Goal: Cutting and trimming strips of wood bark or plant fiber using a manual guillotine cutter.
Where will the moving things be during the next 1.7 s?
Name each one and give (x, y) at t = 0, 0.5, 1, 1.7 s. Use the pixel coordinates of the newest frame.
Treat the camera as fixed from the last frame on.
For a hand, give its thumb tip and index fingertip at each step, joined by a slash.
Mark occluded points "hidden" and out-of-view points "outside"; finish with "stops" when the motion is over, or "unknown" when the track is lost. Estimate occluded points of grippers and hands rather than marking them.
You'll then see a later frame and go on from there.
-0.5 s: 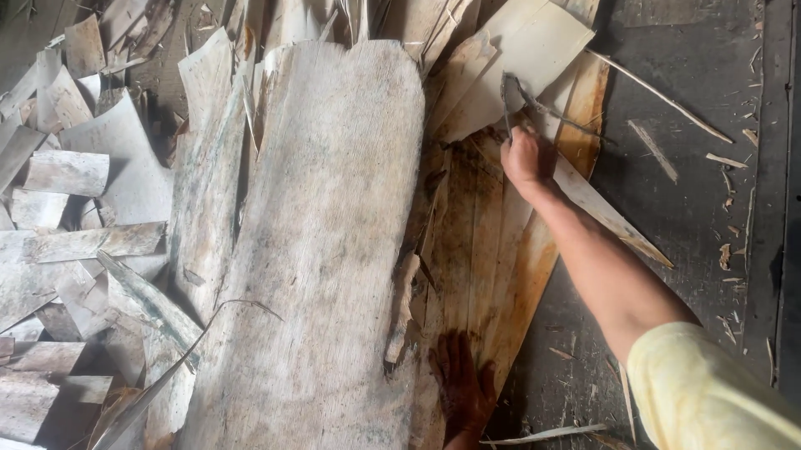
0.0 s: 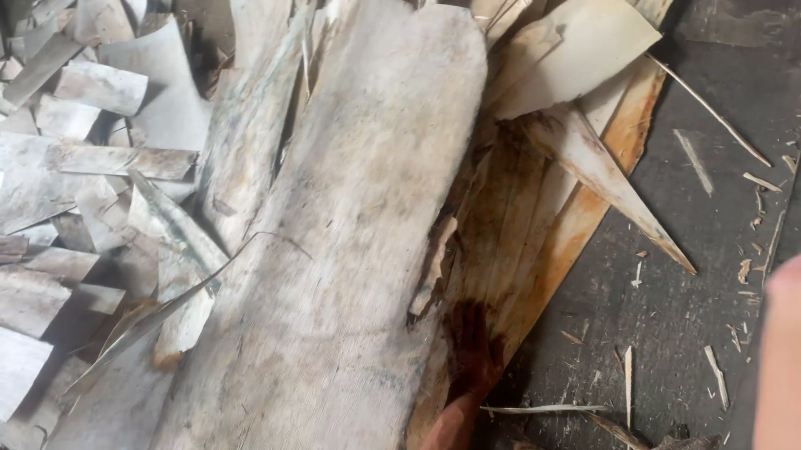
large pale bark sheet: (340, 269) (340, 269) (365, 282) (385, 270)
left hand: (502, 335)/(480, 304) (520, 394)/(501, 355) (226, 371)/(206, 367) (212, 345)/(209, 338)

